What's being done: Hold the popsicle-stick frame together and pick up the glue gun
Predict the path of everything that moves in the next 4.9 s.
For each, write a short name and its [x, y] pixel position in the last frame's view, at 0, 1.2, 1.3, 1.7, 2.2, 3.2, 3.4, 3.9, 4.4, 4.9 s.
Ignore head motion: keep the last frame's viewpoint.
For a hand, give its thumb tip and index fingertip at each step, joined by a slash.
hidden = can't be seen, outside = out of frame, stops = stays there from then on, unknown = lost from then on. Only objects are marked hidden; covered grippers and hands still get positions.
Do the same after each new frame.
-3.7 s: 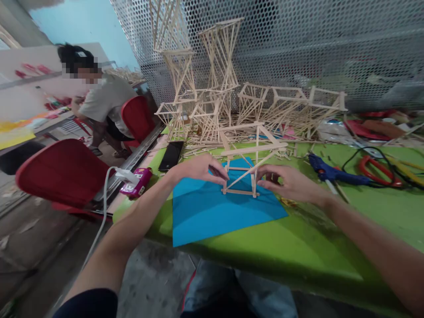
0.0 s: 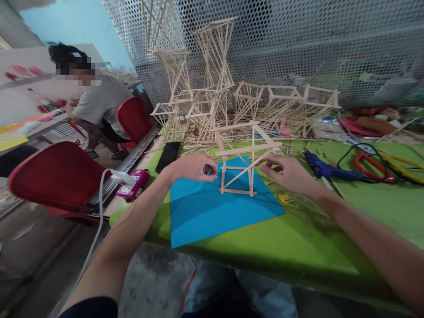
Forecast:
small popsicle-stick frame: [242, 159] [240, 158] [239, 157] [242, 152] stops
left hand: [217, 178]/[213, 178] [221, 181]/[210, 176] [222, 177]/[210, 174] [221, 165]/[213, 165] [213, 177]/[205, 176] [224, 180]/[222, 181] [227, 181]/[226, 178] [228, 175]/[230, 176] [231, 179]/[230, 179] [231, 182]/[231, 181]
right hand: [258, 167]/[252, 163] [254, 173]/[251, 171] [253, 173]/[251, 172] [250, 178]/[248, 179] [255, 183]/[247, 178] [249, 173]/[248, 176] [254, 165]/[251, 163] [244, 164]/[243, 167] [245, 164]/[245, 168] [248, 167]/[248, 171]

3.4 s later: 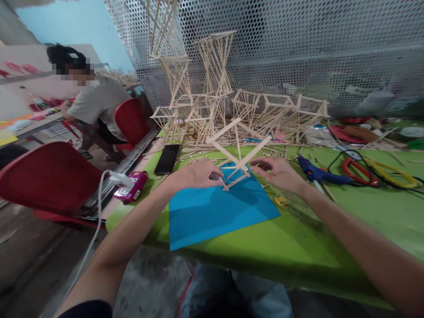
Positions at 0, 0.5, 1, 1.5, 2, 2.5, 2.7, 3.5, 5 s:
left hand: [225, 184]/[225, 181] [227, 178]/[228, 179] [229, 182]/[228, 182] [230, 185]/[229, 184] [231, 187]/[228, 189] [231, 189]/[228, 194] [231, 190]/[227, 195] [226, 188]/[226, 190] [208, 143]/[214, 131]
right hand: [251, 169]/[248, 166] [241, 168]/[240, 171] [242, 168]/[242, 172] [246, 170]/[245, 174] [246, 173]/[246, 177] [246, 173]/[247, 177] [247, 174]/[247, 177] [247, 173]/[247, 177] [246, 178]/[248, 184]

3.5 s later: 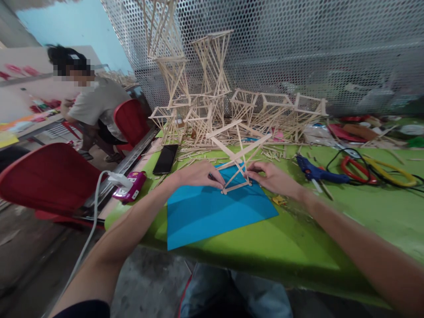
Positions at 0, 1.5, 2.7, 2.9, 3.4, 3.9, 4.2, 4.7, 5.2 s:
left hand: [224, 188]/[224, 189] [205, 143]/[211, 131] [206, 144]/[211, 126] [207, 145]/[212, 126] [209, 148]/[213, 128] [212, 179]/[215, 179] [224, 187]/[225, 189] [223, 188]/[225, 189] [225, 190]/[225, 192]

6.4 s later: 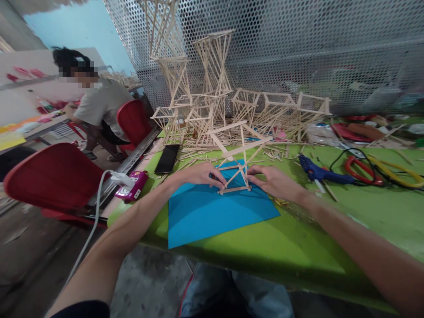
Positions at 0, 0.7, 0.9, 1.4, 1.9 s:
blue hot glue gun: [317, 172] [317, 172] [317, 172] [318, 172] [305, 168]
right hand: [246, 176]/[244, 177] [254, 170]/[254, 170] [289, 160]/[288, 155] [325, 176]/[318, 170] [311, 177]/[297, 163]

